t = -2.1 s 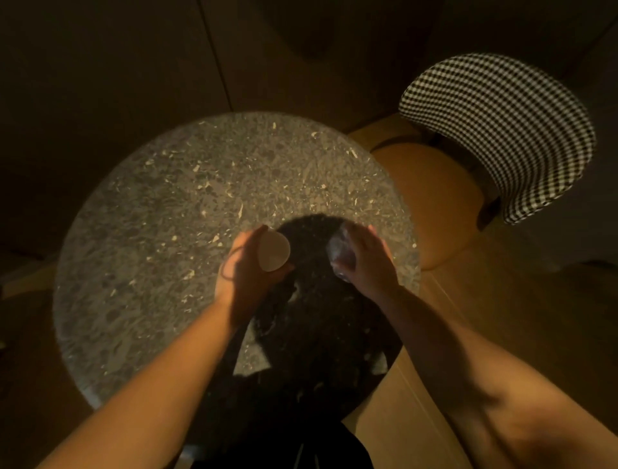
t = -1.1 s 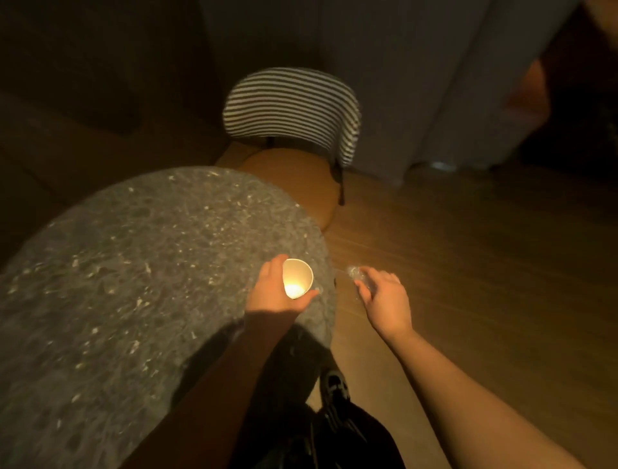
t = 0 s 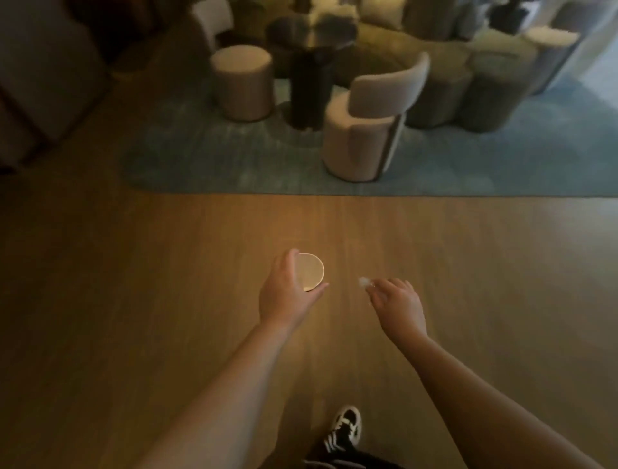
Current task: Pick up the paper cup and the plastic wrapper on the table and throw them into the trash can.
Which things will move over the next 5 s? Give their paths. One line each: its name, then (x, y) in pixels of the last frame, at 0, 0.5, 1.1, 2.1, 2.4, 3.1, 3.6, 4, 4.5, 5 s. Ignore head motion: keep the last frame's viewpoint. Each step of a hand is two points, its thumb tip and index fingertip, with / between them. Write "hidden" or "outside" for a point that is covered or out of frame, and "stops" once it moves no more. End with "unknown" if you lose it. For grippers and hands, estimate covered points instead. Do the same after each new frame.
paper cup: (309, 271) (452, 213) (534, 130) outside outside outside outside outside outside outside
clear plastic wrapper: (366, 283) (512, 242) (587, 143) outside outside outside outside outside outside outside
left hand: (327, 284)/(298, 253) (478, 217)/(460, 188) (555, 125)/(543, 108) outside outside outside outside outside outside outside
right hand: (371, 287)/(371, 284) (517, 244)/(513, 244) (590, 143)/(587, 148) outside outside outside outside outside outside outside

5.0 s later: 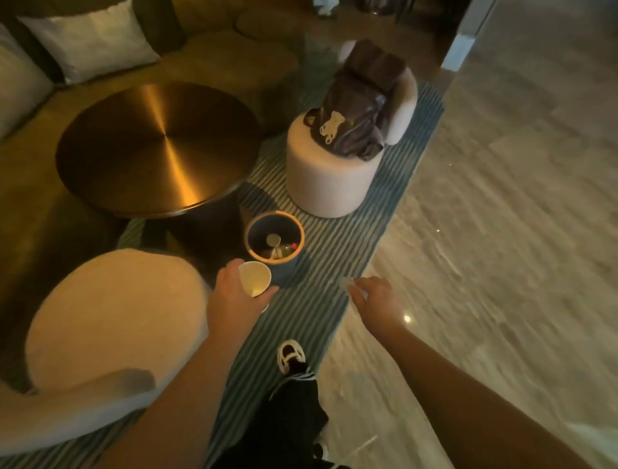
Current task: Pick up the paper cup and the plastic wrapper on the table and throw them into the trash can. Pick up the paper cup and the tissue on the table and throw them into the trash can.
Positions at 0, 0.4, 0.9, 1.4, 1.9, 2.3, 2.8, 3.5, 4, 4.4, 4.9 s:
paper cup: (255, 278) (268, 226) (268, 224) (269, 238) (269, 238) hidden hidden hidden hidden hidden hidden
clear plastic wrapper: (347, 283) (325, 212) (297, 205) (279, 215) (274, 195) hidden hidden hidden hidden hidden hidden
left hand: (277, 289)/(244, 263) (286, 221)/(260, 208) (280, 216)/(258, 206) (275, 225)/(254, 228) (265, 211)/(239, 213) (232, 222)/(198, 241) (169, 383)/(135, 451) outside unknown
right hand: (352, 285)/(348, 287) (328, 209)/(328, 214) (297, 201)/(299, 207) (277, 216)/(277, 213) (288, 194)/(280, 183) (249, 201)/(229, 195) (159, 329)/(127, 335) outside outside unknown

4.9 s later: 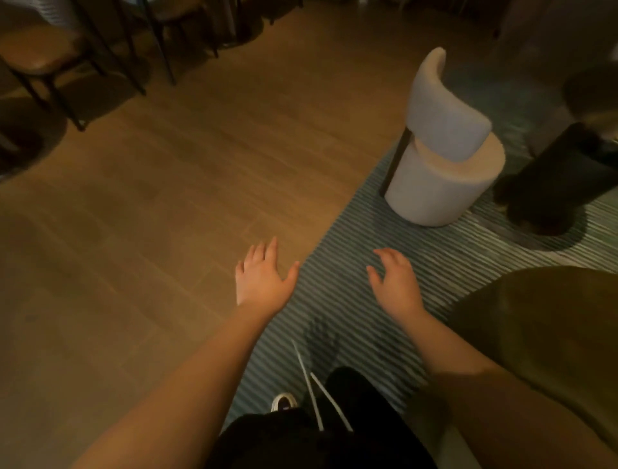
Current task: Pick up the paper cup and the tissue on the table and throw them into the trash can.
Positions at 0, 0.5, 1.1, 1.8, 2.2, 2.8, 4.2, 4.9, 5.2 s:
left hand: (296, 259)/(272, 235) (338, 89)/(324, 79) (369, 10)/(361, 5) outside outside outside outside outside outside
right hand: (370, 266)/(376, 252) (377, 99)/(381, 93) (394, 23)/(398, 22) outside outside outside outside outside outside

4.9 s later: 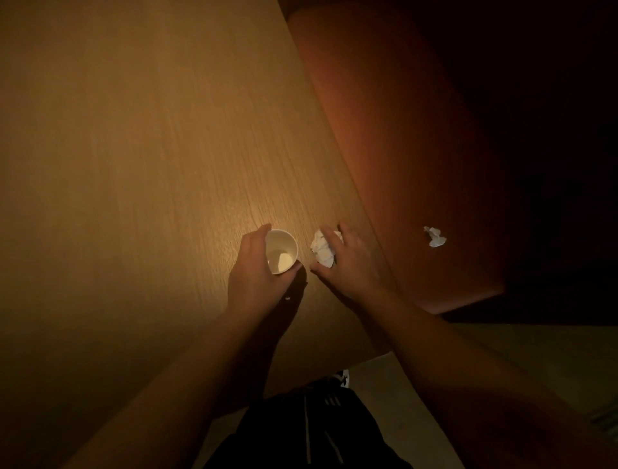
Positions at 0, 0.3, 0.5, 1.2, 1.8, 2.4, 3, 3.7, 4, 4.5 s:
red paper cup: (280, 250) (291, 245) (328, 229) (414, 223) (404, 234) (474, 207) outside outside hidden hidden
large crumpled white tissue: (324, 247) (330, 250) (364, 245) (442, 231) (424, 249) (537, 252) outside outside hidden hidden
small crumpled white tissue: (435, 237) (435, 237) (435, 237) (435, 237) (477, 232) (552, 223) outside hidden hidden hidden
left hand: (301, 263)/(267, 223) (313, 254)/(280, 216) (353, 239)/(322, 199) (437, 224)/(411, 205) (426, 236)/(403, 218) (507, 218)/(478, 184) outside unknown
right hand: (311, 264)/(323, 225) (340, 253)/(335, 238) (374, 247)/(369, 237) (450, 236)/(446, 228) (433, 249)/(427, 235) (538, 217)/(540, 217) outside unknown

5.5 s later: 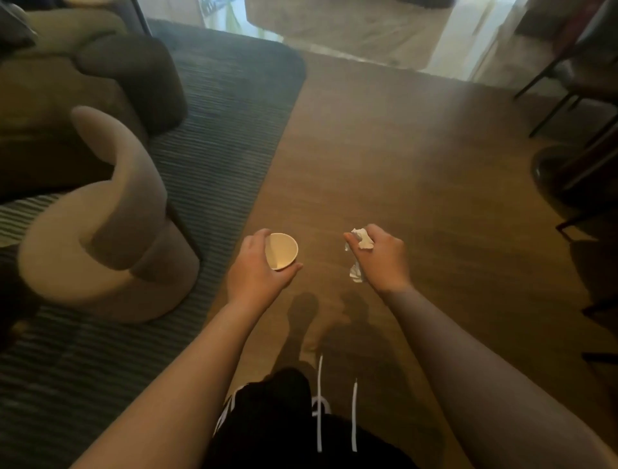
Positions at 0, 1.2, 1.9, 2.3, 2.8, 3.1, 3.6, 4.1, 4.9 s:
red paper cup: (282, 251) outside outside outside outside outside outside outside outside
large crumpled white tissue: (356, 273) outside outside outside outside outside outside outside outside
small crumpled white tissue: (362, 238) outside outside outside outside outside outside outside outside
left hand: (300, 262)/(270, 229) outside outside outside outside outside outside outside outside
right hand: (347, 233)/(361, 249) outside outside outside outside outside outside outside outside

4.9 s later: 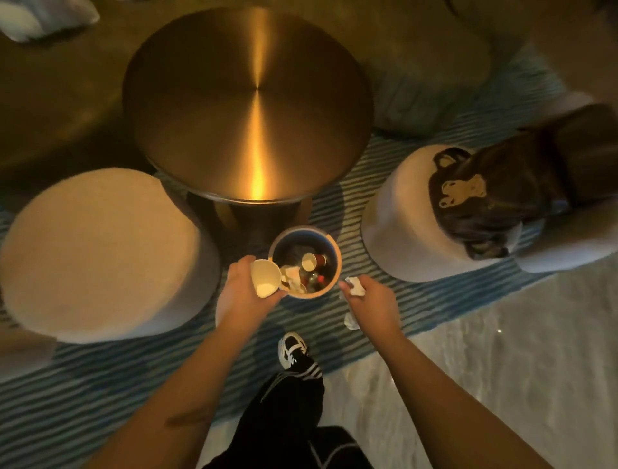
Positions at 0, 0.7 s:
red paper cup: (266, 278) (295, 259)
large crumpled white tissue: (351, 320) (329, 275)
small crumpled white tissue: (355, 286) (320, 251)
left hand: (285, 290)/(254, 257) (311, 271)/(280, 248)
right hand: (342, 280)/(349, 292) (311, 257)/(318, 244)

